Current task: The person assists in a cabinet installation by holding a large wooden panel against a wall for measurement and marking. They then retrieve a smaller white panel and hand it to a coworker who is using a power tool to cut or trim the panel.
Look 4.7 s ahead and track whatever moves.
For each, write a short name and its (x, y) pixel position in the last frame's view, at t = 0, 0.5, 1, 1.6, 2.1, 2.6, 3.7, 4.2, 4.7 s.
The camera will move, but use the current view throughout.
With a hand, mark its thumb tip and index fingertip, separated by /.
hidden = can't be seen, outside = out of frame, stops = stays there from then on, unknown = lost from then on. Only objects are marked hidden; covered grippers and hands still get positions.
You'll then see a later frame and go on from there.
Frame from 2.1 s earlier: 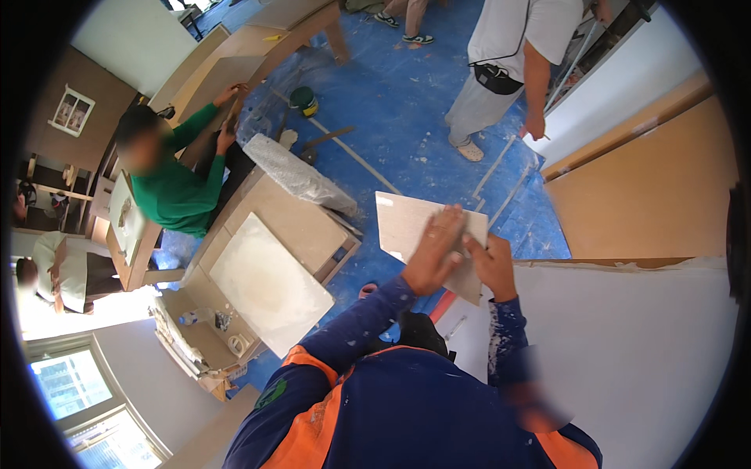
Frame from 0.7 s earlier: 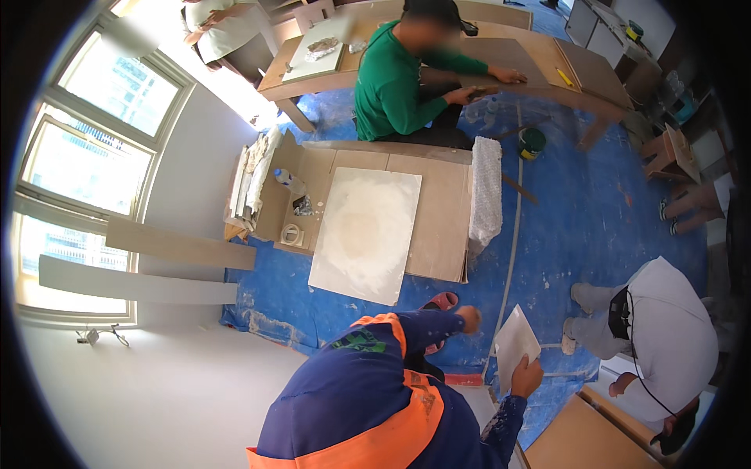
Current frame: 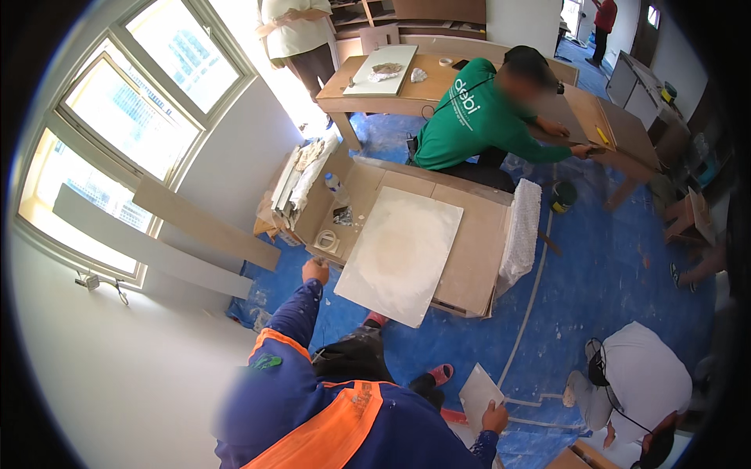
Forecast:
light wood-grain rectangular panel: (480, 396) (447, 398) (393, 389) (389, 334) (369, 375) (361, 378) (377, 394) (436, 423) (473, 433)
crumpled off-white rag: (309, 155) (309, 155) (319, 151) (395, 365) (429, 338) (388, 373) (415, 396) (500, 383) (462, 372)
yellow pencil: hidden hidden hidden hidden hidden (374, 394) (410, 414) (446, 443) hidden
left hand: (328, 261)/(325, 259) (308, 167)/(310, 155) (311, 159)/(311, 153) (385, 356)/(410, 354) (436, 328)/(447, 328) (405, 360)/(415, 366) (429, 387)/(440, 395) (505, 369)/(515, 372) (464, 369)/(475, 371)
right hand: (494, 402)/(497, 410) (448, 418)/(446, 432) (400, 412)/(398, 416) (386, 375)/(388, 375) (362, 400)/(371, 402) (371, 394)/(373, 398) (404, 403)/(411, 409) (447, 433)/(443, 440) (502, 463)/(499, 461)

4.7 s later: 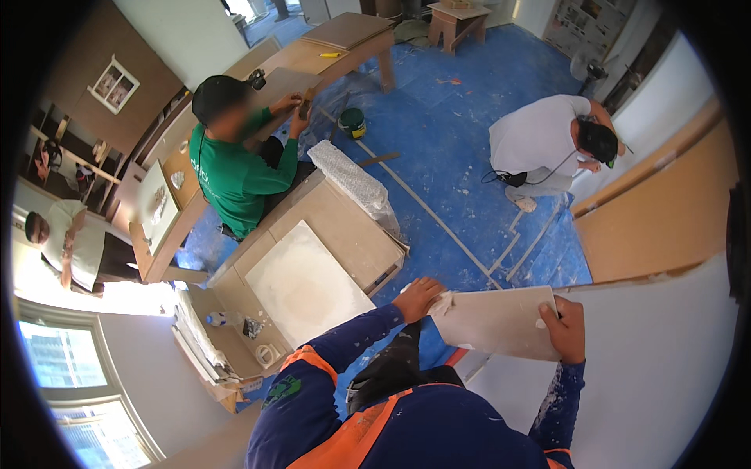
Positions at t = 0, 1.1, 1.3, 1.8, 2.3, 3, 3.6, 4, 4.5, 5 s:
light wood-grain rectangular panel: (498, 321) (533, 246) (517, 245) (477, 207) (435, 116) (438, 44) (480, 25) (496, 28) (555, 44) (565, 58)
crumpled off-white rag: (439, 303) hidden hidden (362, 278) stops
left hand: (437, 300)/(444, 291) (397, 230)/(413, 244) (403, 209)/(428, 226) (381, 175)/(388, 182) (363, 83)/(367, 101) (404, 12)/(393, 22) outside/(457, 6) (479, 3)/outside (557, 18)/(553, 24) (579, 42)/(574, 44)
right hand: (543, 305)/(541, 306) (595, 246)/(584, 245) (586, 242)/(576, 241) (543, 207)/(537, 214) (534, 300)/(537, 310) (519, 144)/(520, 151) (519, 76)/(515, 82) (533, 69)/(527, 72) (529, 83)/(522, 86) (512, 72)/(514, 76)

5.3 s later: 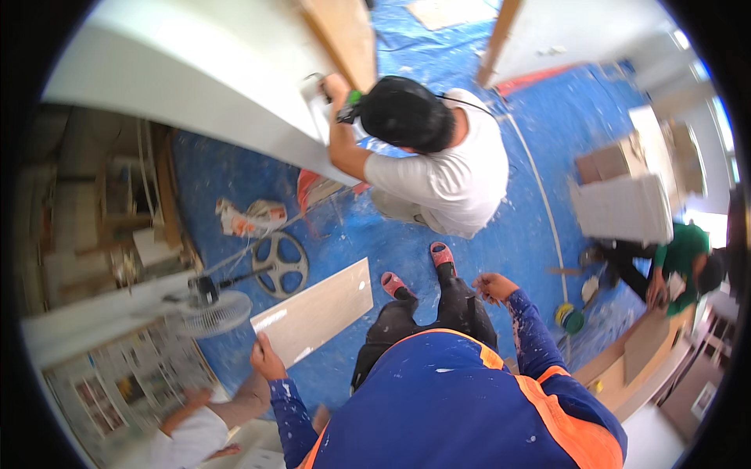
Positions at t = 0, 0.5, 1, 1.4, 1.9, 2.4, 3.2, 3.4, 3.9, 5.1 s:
light wood-grain rectangular panel: (315, 313) (311, 312) (292, 318) (295, 316) (290, 315) (287, 316) (285, 315) (286, 315) (286, 316) (294, 311)
left hand: (259, 334)/(268, 339) (259, 331)/(272, 333) (243, 339)/(256, 342) (241, 341)/(254, 339) (234, 340)/(247, 337) (231, 341)/(244, 337) (231, 341)/(244, 338) (231, 341)/(244, 338) (230, 343)/(243, 340) (223, 327)/(237, 331)
right hand: (480, 286)/(473, 287) (496, 315)/(492, 313) (472, 323)/(466, 321) (473, 322)/(467, 320) (473, 325)/(465, 322) (469, 323)/(461, 321) (465, 323)/(459, 321) (464, 321)/(458, 319) (460, 317)/(453, 315) (454, 331)/(449, 325)

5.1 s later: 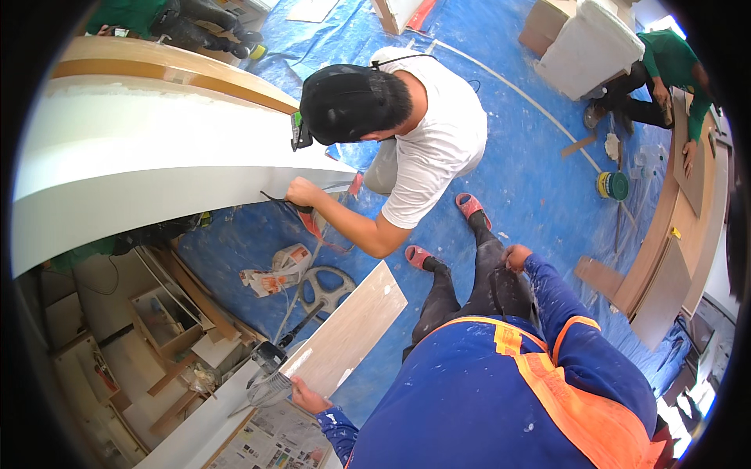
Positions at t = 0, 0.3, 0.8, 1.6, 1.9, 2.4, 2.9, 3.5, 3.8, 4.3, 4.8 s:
light wood-grain rectangular panel: (346, 329) (350, 321) (352, 317) (350, 319) (368, 308) (389, 296) (385, 296) (398, 289) (395, 290) (436, 301) (481, 305)
left hand: (290, 379)/(305, 376) (289, 371)/(302, 367) (288, 366)/(300, 360) (298, 370)/(303, 369) (331, 348)/(329, 343) (346, 326)/(344, 320) (339, 334)/(336, 328) (329, 340)/(327, 332) (338, 328)/(337, 321) (376, 322)/(375, 311) (407, 364)/(413, 358)
right hand: (509, 262)/(502, 259) (516, 260)/(509, 257) (520, 254)/(512, 253) (505, 257)/(501, 254) (506, 249)/(504, 250) (509, 248)/(507, 247) (500, 246)/(499, 244) (511, 254)/(513, 253) (517, 262)/(519, 262) (514, 241)/(509, 241) (526, 244)/(518, 246)

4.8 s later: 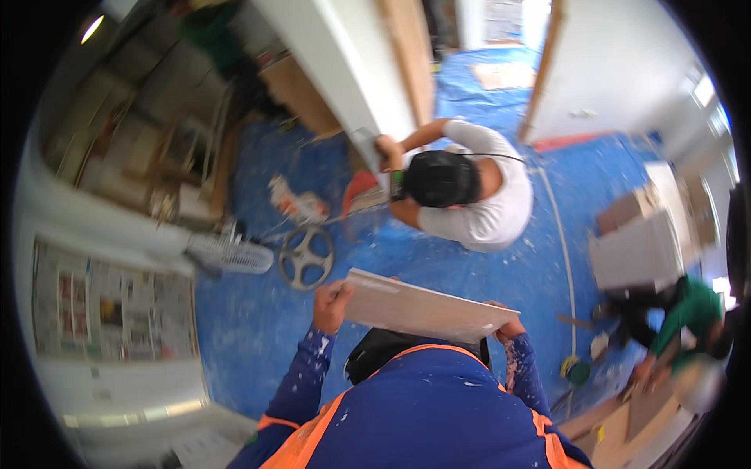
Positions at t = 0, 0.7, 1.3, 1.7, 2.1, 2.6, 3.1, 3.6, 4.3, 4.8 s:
light wood-grain rectangular panel: (425, 308) (400, 295) (349, 287) (338, 285) (342, 293) (325, 295) (329, 273) (340, 271) (353, 273) (368, 281)
left hand: (347, 283)/(350, 291) (325, 282)/(332, 289) (279, 263)/(283, 273) (271, 256)/(280, 267) (274, 260)/(278, 271) (263, 256)/(268, 263) (285, 225)/(289, 231) (308, 233)/(314, 232) (334, 214)/(341, 217) (340, 220)/(349, 225)
right hand: (486, 307)/(479, 306) (484, 286)/(476, 297) (425, 285)/(419, 307) (417, 288)/(407, 309) (422, 296)/(409, 316) (408, 300)/(394, 323) (389, 298)/(376, 309) (386, 295)/(378, 302) (397, 296)/(384, 305) (416, 315)/(406, 321)

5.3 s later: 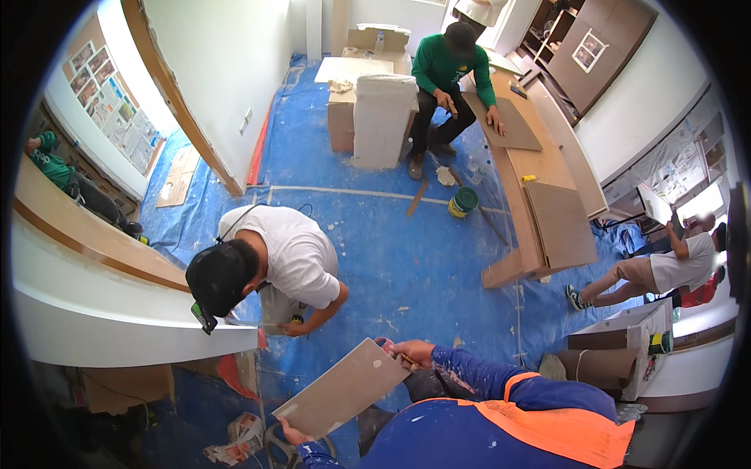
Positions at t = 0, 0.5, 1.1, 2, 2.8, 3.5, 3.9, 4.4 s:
light wood-grain rectangular panel: (341, 389) (340, 395) (316, 399) (250, 372) (239, 339) (229, 333) stops
yellow pencil: hidden hidden (403, 360) (309, 385) (263, 348) (249, 348) stops
left hand: (277, 417)/(290, 407) (288, 424)/(299, 414) (273, 444)/(278, 435) (233, 421)/(236, 414) (230, 380)/(229, 373) (222, 374)/(219, 367) (222, 362)/(220, 359) (222, 361)/(220, 358)
right hand: (390, 346)/(390, 357) (390, 347)/(391, 354) (382, 355)/(385, 359) (294, 385)/(299, 388) (247, 343)/(251, 349) (230, 339)/(234, 342) stops

